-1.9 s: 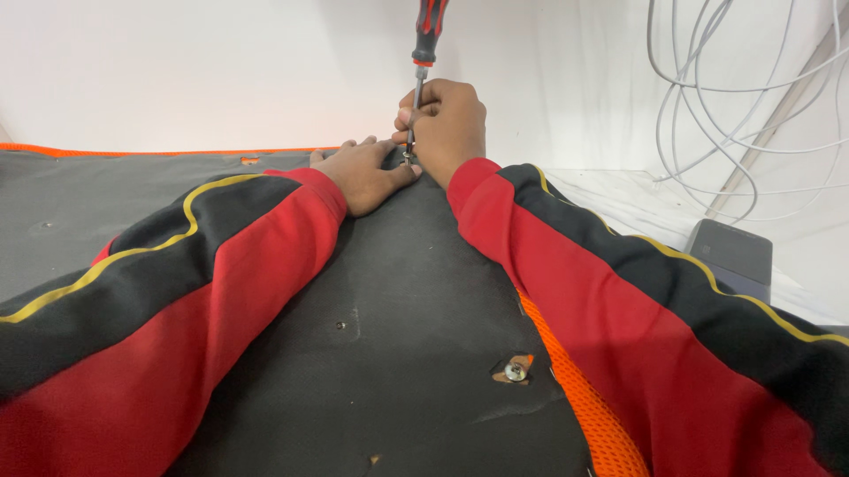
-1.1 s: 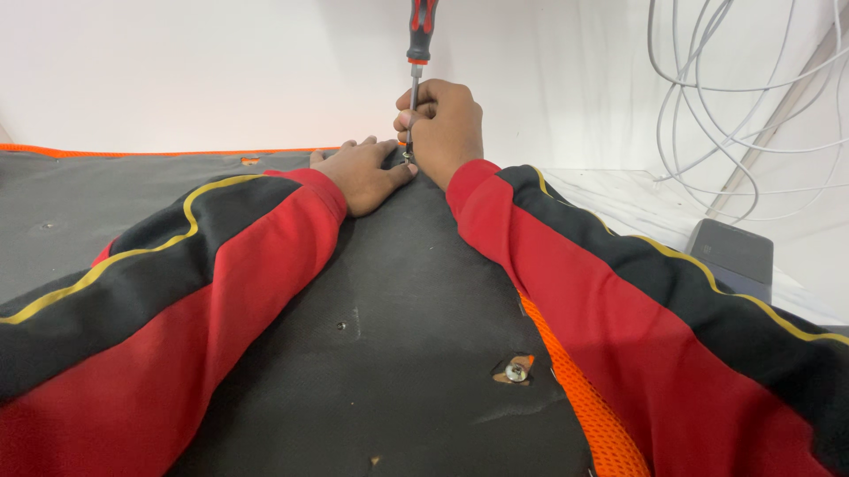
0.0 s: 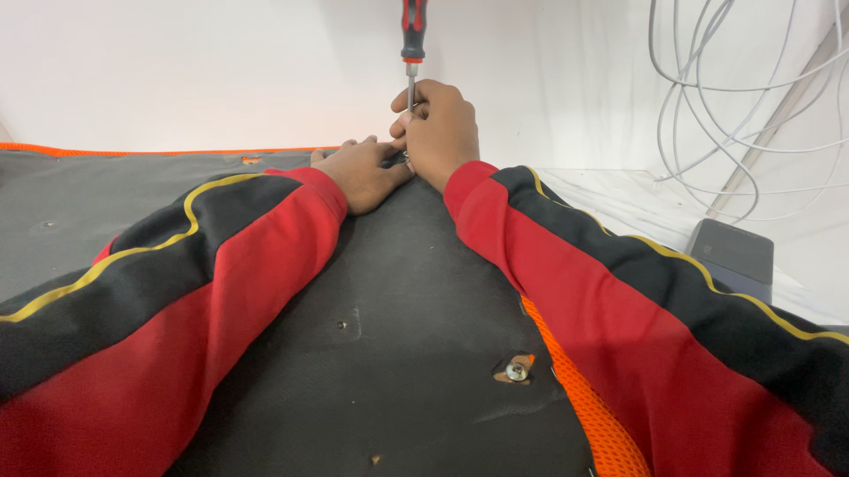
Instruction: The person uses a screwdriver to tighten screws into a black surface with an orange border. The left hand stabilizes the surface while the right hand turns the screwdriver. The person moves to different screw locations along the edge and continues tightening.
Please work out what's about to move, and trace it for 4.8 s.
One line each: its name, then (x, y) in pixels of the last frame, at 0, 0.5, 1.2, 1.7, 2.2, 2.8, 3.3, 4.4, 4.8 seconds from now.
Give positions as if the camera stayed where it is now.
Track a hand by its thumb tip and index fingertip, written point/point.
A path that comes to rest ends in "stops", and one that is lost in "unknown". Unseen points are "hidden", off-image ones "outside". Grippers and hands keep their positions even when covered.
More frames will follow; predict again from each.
red and black screwdriver: (413, 57) (405, 57) (401, 58) (412, 56) (411, 57) (405, 61) (412, 50) (452, 69) (448, 70)
left hand: (414, 168)/(404, 159) (412, 169)/(393, 158) (413, 169)/(400, 148) (414, 168)/(405, 142) (408, 169)/(398, 163) (405, 145)/(402, 164) (413, 146)/(409, 150) (410, 169)/(404, 161) (410, 171)/(402, 164)
right hand: (412, 115)/(400, 113) (406, 117)/(397, 112) (388, 117)/(404, 117) (396, 116)/(406, 119) (398, 114)/(400, 119) (398, 115)/(404, 117) (392, 39)/(391, 61) (436, 95)/(418, 96) (428, 95)/(422, 103)

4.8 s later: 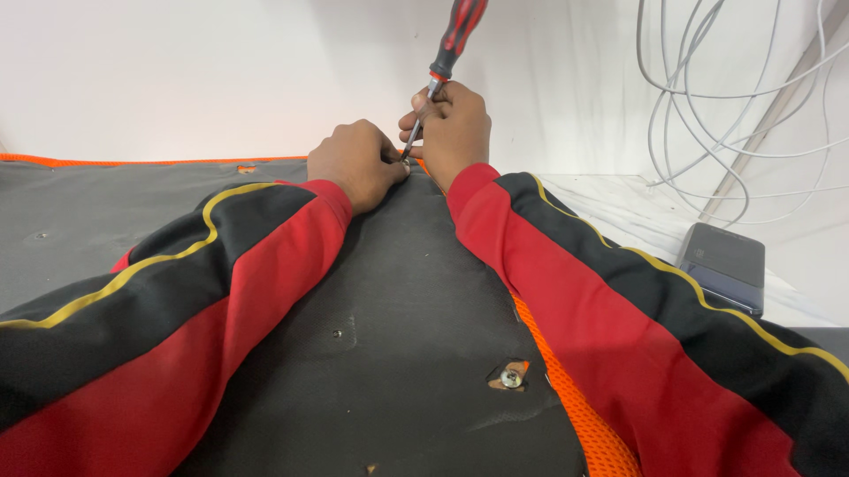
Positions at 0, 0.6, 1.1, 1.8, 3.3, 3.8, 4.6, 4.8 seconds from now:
red and black screwdriver: (440, 72) (425, 71) (436, 73) (413, 70) (388, 51) (391, 58) (438, 74) (446, 73)
right hand: (421, 97)/(415, 105) (411, 110)/(397, 102) (420, 106)/(408, 102) (406, 109)/(399, 109) (377, 50)/(367, 70) (392, 46)/(364, 63) (407, 101)/(409, 110) (411, 94)/(415, 102)

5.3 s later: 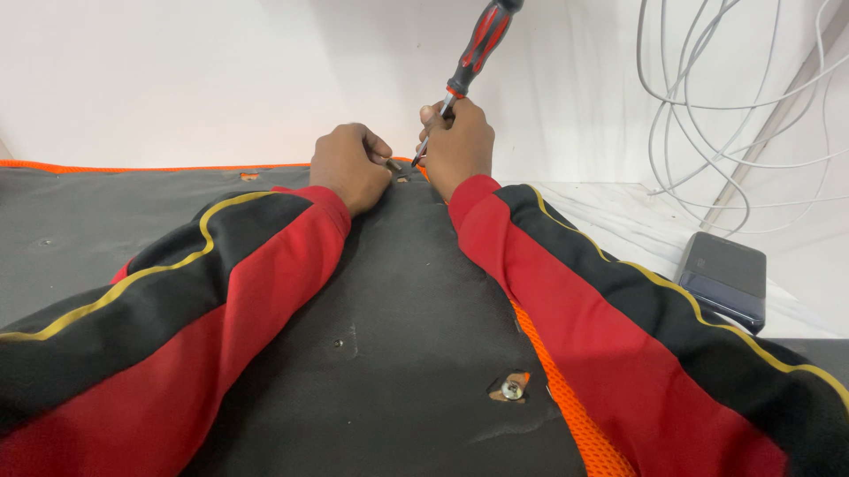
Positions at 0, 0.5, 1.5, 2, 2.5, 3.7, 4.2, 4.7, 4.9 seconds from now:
red and black screwdriver: (458, 87) (437, 97) (457, 87) (420, 95) (421, 98) (474, 74) (418, 98) (428, 103) (445, 108)
black chair seat with orange mesh border: (330, 330) (330, 330) (330, 330) (330, 330) (337, 327) (362, 318) (367, 331) (380, 331) (380, 331)
left hand: (377, 170)/(381, 160) (377, 158)/(387, 160) (391, 165)/(385, 118) (383, 162)/(380, 124) (340, 153)/(357, 141) (339, 182)/(350, 171) (332, 154)/(328, 130) (337, 164)/(336, 149) (351, 169)/(347, 149)
right hand: (425, 110)/(428, 120) (409, 122)/(414, 132) (436, 112)/(427, 112) (410, 125)/(404, 130) (421, 132)/(416, 135) (475, 98)/(487, 96) (395, 123)/(388, 126) (402, 127)/(395, 131) (420, 132)/(412, 137)

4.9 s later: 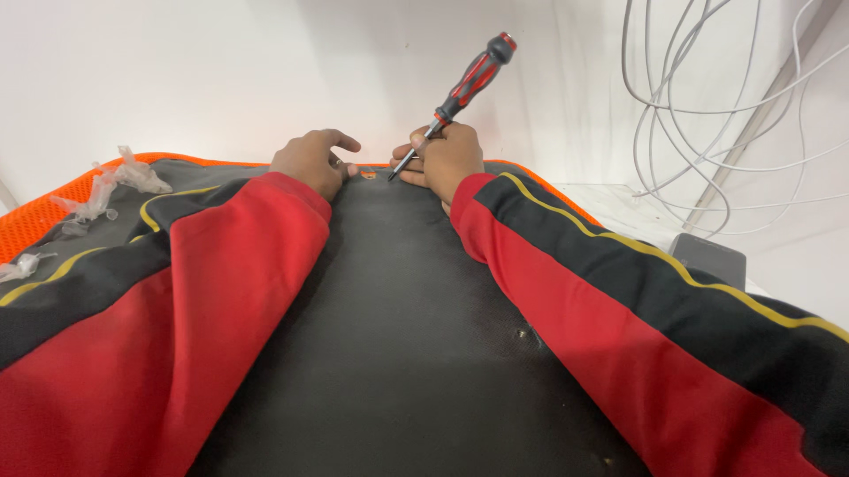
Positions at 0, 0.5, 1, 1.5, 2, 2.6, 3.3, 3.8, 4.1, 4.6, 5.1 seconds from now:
red and black screwdriver: (446, 113) (454, 114) (452, 111) (450, 115) (460, 118) (446, 105) (443, 101) (430, 85) (425, 81) (422, 81) (411, 78)
left hand: (354, 171)/(350, 152) (381, 176)/(380, 154) (386, 169)/(386, 158) (382, 171)/(382, 157) (387, 174)/(386, 168) (366, 152)/(361, 128) (376, 170)/(365, 110) (369, 164)/(377, 131) (375, 169)/(372, 135) (375, 168)/(377, 136) (367, 164)/(370, 132)
right hand: (421, 136)/(413, 141) (427, 135)/(424, 140) (425, 138)/(420, 143) (423, 138)/(418, 143) (431, 140)/(426, 145) (417, 123)/(411, 128) (413, 126)/(413, 119) (403, 124)/(404, 111) (402, 123)/(401, 108) (399, 123)/(400, 110) (390, 118)/(392, 111)

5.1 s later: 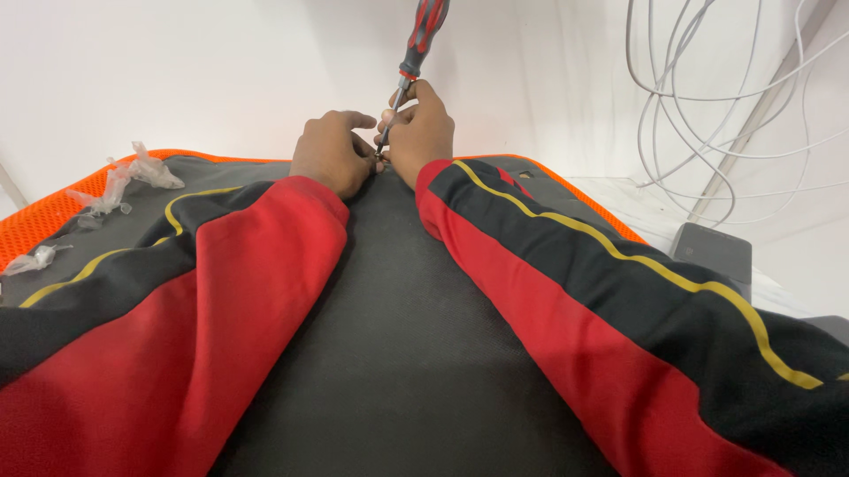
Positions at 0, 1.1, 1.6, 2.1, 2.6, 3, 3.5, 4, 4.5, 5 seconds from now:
red and black screwdriver: (410, 70) (404, 65) (396, 67) (386, 65) (387, 66) (376, 65) (387, 67) (375, 69) (381, 68) (396, 69)
left hand: (368, 158)/(370, 126) (368, 160)/(371, 132) (376, 162)/(366, 128) (384, 170)/(378, 142) (380, 167)/(364, 119) (381, 169)/(368, 125) (372, 160)/(370, 143) (379, 156)/(365, 133) (378, 158)/(367, 132) (372, 159)/(370, 135)
right hand: (389, 112)/(391, 104) (389, 109)/(389, 104) (381, 112)/(384, 106) (371, 114)/(382, 110) (385, 114)/(377, 110) (371, 116)/(377, 112) (378, 112)/(371, 101) (363, 118)/(371, 119) (376, 112)/(374, 106) (377, 102)/(378, 105)

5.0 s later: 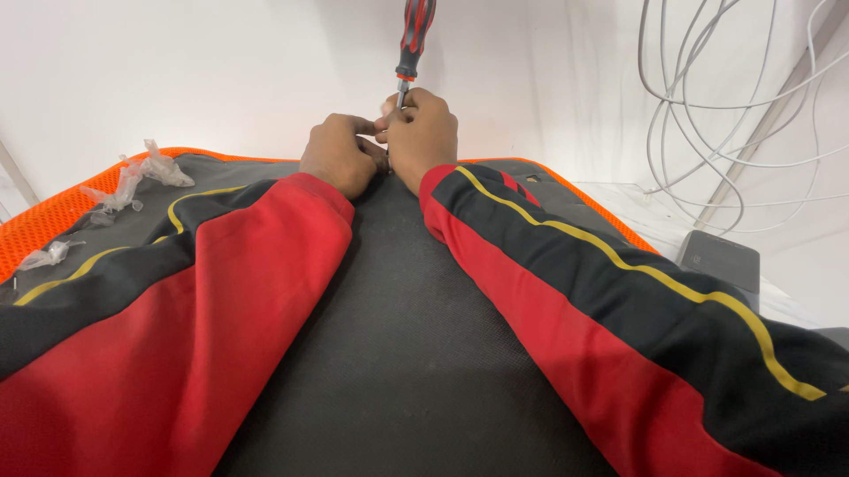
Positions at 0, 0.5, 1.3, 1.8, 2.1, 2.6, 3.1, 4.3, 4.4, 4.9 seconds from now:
red and black screwdriver: (406, 73) (397, 72) (376, 72) (400, 71) (407, 71) (403, 71) stops
left hand: (379, 161)/(378, 137) (385, 166)/(377, 134) (379, 164)/(372, 161) (381, 169)/(379, 167) (379, 170)/(378, 165) (379, 170)/(380, 166) (381, 171)/(378, 167) (374, 166)/(376, 163) (376, 168)/(377, 162) (391, 170)/(380, 171)
right hand: (386, 105)/(386, 108) (384, 119)/(389, 118) (380, 120)/(374, 112) (381, 123)/(397, 120) (394, 110)/(387, 106) (388, 113)/(390, 108) (385, 117)/(387, 108) (386, 118)/(386, 108) (389, 119)/(385, 110) (377, 118)/(389, 115)

